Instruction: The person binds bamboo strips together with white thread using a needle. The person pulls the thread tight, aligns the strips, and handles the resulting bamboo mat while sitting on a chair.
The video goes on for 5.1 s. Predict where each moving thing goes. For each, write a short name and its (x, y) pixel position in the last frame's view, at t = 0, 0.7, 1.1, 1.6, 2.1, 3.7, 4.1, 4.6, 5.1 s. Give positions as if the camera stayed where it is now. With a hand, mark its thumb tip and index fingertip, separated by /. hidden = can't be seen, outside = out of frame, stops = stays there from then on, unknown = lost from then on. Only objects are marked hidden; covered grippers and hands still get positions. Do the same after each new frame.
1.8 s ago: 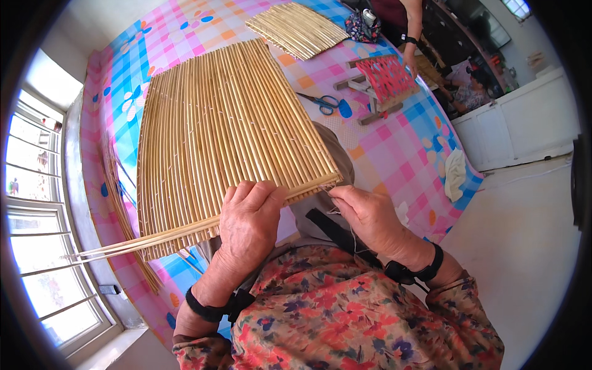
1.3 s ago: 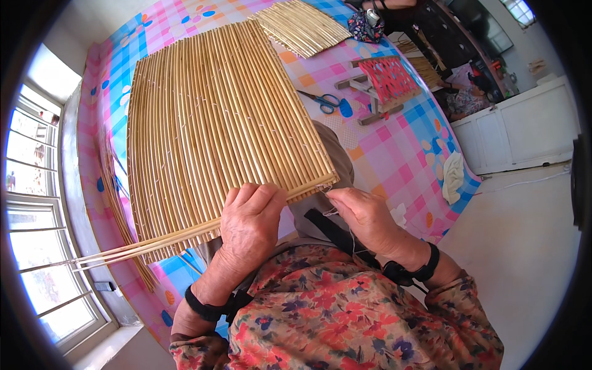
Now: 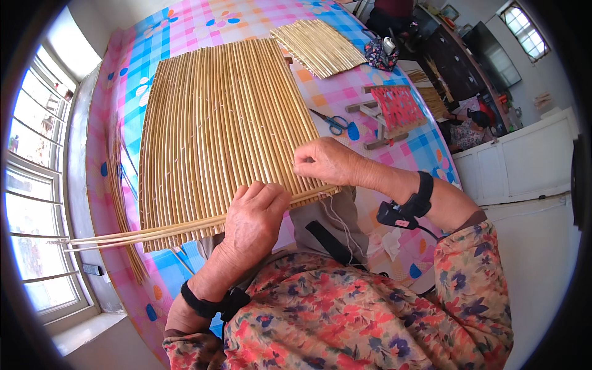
large bamboo mat with edge strips: (225, 137) (225, 140) (230, 140) (234, 146) (234, 132) (172, 70) (164, 64) hidden hidden
needle with white thread: (305, 179) (315, 182) (313, 179) (287, 115) (292, 127) (268, 78) (240, 59) hidden hidden
wooden folding stool: hidden hidden hidden hidden hidden hidden (276, 254) (276, 254) (299, 279)
left hand: (281, 212)/(287, 198) (278, 215)/(285, 201) (278, 213)/(284, 199) (274, 216)/(287, 198) (273, 229)/(283, 203) (96, 107)/(89, 72) (93, 94)/(86, 61) unknown
right hand: (300, 175)/(307, 172) (315, 174)/(310, 175) (312, 172)/(315, 170) (284, 89)/(277, 99) (288, 96)/(283, 105) (359, 284)/(359, 285) (330, 262)/(328, 262) (349, 268)/(349, 270) (367, 306)/(369, 306)

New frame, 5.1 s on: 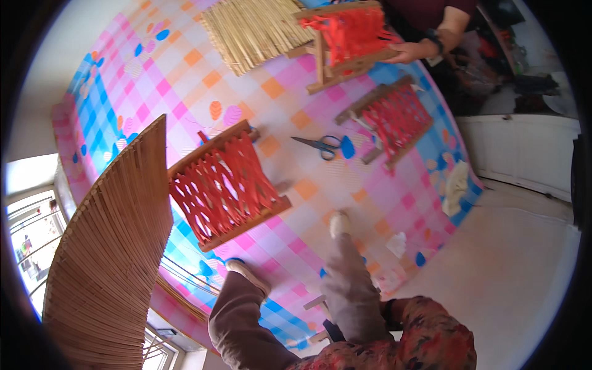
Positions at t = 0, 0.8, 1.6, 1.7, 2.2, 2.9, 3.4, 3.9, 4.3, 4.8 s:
large bamboo mat with edge strips: hidden (219, 363) (319, 306) (324, 304) (346, 293) (375, 278) (371, 274) (382, 278) (369, 276) (375, 244)
wooden folding stool: (320, 307) (475, 256) (444, 246) (439, 240) hidden hidden hidden hidden hidden hidden
right hand: (374, 311)/(376, 310) (477, 268)/(476, 265) (470, 198)/(469, 196) (462, 194)/(461, 192) (410, 176)/(410, 176) (387, 155)/(382, 157) (412, 155)/(394, 151) (391, 141)/(391, 134) (408, 152)/(401, 153) (388, 150)/(377, 147)

